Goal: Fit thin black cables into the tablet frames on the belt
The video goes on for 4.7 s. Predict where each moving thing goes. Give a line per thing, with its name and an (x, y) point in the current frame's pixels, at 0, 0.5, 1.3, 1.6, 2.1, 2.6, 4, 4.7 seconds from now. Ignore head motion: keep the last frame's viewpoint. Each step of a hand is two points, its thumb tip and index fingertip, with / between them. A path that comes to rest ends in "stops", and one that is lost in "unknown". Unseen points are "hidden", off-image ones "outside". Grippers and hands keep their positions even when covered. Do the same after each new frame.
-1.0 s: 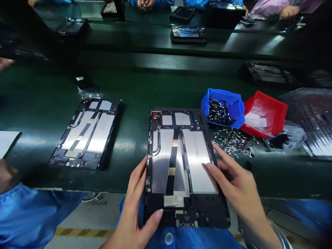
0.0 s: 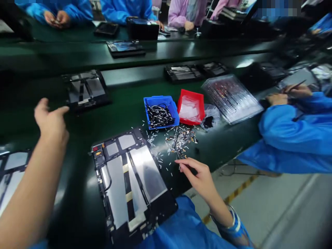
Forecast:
black tablet frame with silver panels: (86, 90) (81, 91) outside stops
thin black cable: hidden hidden hidden hidden (160, 119) (157, 122) (147, 150) (159, 158)
left hand: (76, 108)/(65, 96) (81, 105)/(74, 102) (148, 149)/(152, 145) (147, 148)/(151, 144) (144, 148)/(151, 145) (139, 143)/(144, 134) (146, 156)/(154, 134) (142, 169)/(154, 134)
right hand: (182, 165)/(175, 165) (188, 169)/(182, 165) (191, 160)/(192, 161) (182, 138)/(180, 140) (163, 117)/(160, 120) (156, 117)/(157, 120) (147, 155)/(143, 157) (145, 168)/(143, 165)

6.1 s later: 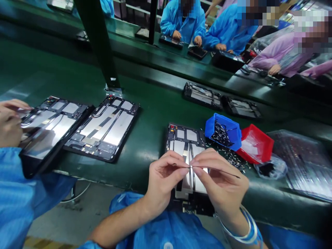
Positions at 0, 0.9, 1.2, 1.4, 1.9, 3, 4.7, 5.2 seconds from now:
black tablet frame with silver panels: (203, 95) (203, 95) (203, 95) (203, 95) (203, 95) (203, 95) (167, 85) (162, 103)
thin black cable: (210, 168) (173, 152) (174, 151) (174, 150) (175, 149) (174, 146) (173, 149) (173, 149)
left hand: (188, 169)/(186, 169) (153, 166)/(166, 160) (159, 166)/(172, 161) (157, 165)/(172, 159) (159, 165)/(172, 160) (161, 166)/(172, 163) (155, 80)/(153, 82) (164, 125)/(160, 122)
right hand: (193, 165)/(192, 169) (174, 155)/(176, 159) (177, 152)/(178, 156) (182, 153)/(180, 155) (183, 156)/(177, 151) (184, 155)/(175, 149) unknown

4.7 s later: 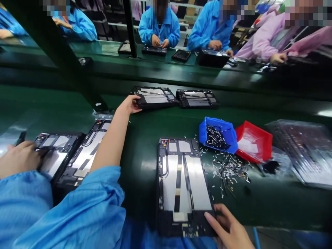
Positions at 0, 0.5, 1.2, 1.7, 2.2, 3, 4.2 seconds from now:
black tablet frame with silver panels: hidden (183, 182) (170, 134) (142, 88) stops
black tablet frame with silver panels: (155, 97) (146, 129) (14, 139) (117, 147) (186, 184) (182, 173) hidden
black tablet frame with silver panels: (197, 98) (197, 98) (197, 98) (197, 98) (197, 98) hidden (185, 194)
left hand: (141, 96)/(140, 98) (147, 151)/(144, 147) (78, 216)/(54, 203) (126, 188)/(118, 182) unknown

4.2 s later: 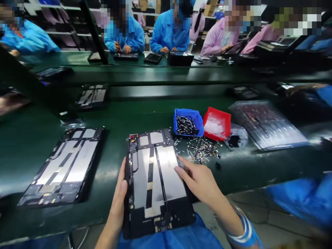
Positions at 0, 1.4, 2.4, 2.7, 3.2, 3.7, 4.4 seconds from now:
black tablet frame with silver panels: (157, 180) (165, 178) stops
thin black cable: hidden (209, 113) (175, 135) (178, 138) (179, 139) (179, 135) (186, 137)
left hand: (122, 176)/(125, 159) (155, 143)/(161, 141) (185, 140)/(179, 145) (184, 147)/(183, 150) (184, 145)/(183, 149) (179, 139)/(179, 131) (179, 153)/(179, 129)
right hand: (175, 166)/(171, 156) (207, 112)/(206, 113) (182, 145)/(174, 140) (177, 139)/(177, 140) (181, 142)/(178, 143) (187, 141)/(180, 139) (199, 140)/(192, 135)

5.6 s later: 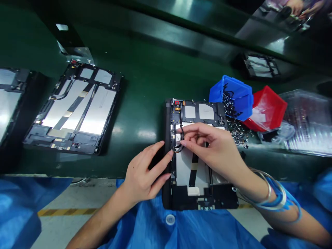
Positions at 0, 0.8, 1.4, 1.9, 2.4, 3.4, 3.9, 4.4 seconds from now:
black tablet frame with silver panels: (201, 155) (201, 155) (201, 155) (201, 155) (201, 155) (203, 158) (166, 106) hidden
thin black cable: (182, 138) (183, 134) (183, 133) (183, 131) (182, 131) (182, 136) hidden hidden
left hand: (166, 172)/(172, 153) (180, 181)/(183, 151) (180, 182)/(184, 150) (179, 183)/(182, 151) (180, 180)/(181, 153) (164, 176)/(165, 152) (130, 122)/(133, 101) unknown
right hand: (181, 140)/(177, 133) (190, 119)/(189, 119) (181, 121)/(186, 122) (180, 121)/(190, 124) (180, 121)/(187, 124) (235, 147)/(236, 128) (250, 128)/(237, 119) (236, 111)/(234, 114)

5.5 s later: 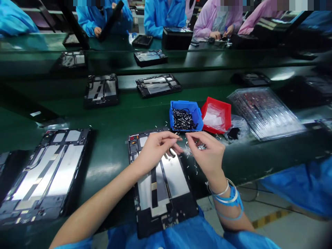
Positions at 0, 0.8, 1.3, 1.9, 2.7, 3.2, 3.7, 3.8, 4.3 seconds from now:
black tablet frame with silver panels: (158, 85) (158, 85) (158, 85) (158, 85) (150, 83) (120, 178) (155, 176) stops
thin black cable: (183, 137) (175, 144) (183, 141) (182, 149) (186, 148) (200, 153) (141, 173) (132, 168) (126, 160)
left hand: (177, 139)/(181, 141) (175, 150)/(177, 128) (177, 151)/(175, 127) (178, 148)/(181, 127) (131, 84)/(132, 85) (120, 224)/(112, 211) outside (98, 240)/(113, 239) (120, 174)/(121, 168)
right hand: (190, 136)/(183, 136) (178, 147)/(175, 147) (191, 145)/(184, 143) (184, 152)/(185, 152) (187, 146)/(190, 152) (200, 143)/(204, 146) (136, 177)/(141, 158) (123, 175)/(128, 157) (128, 163)/(124, 156)

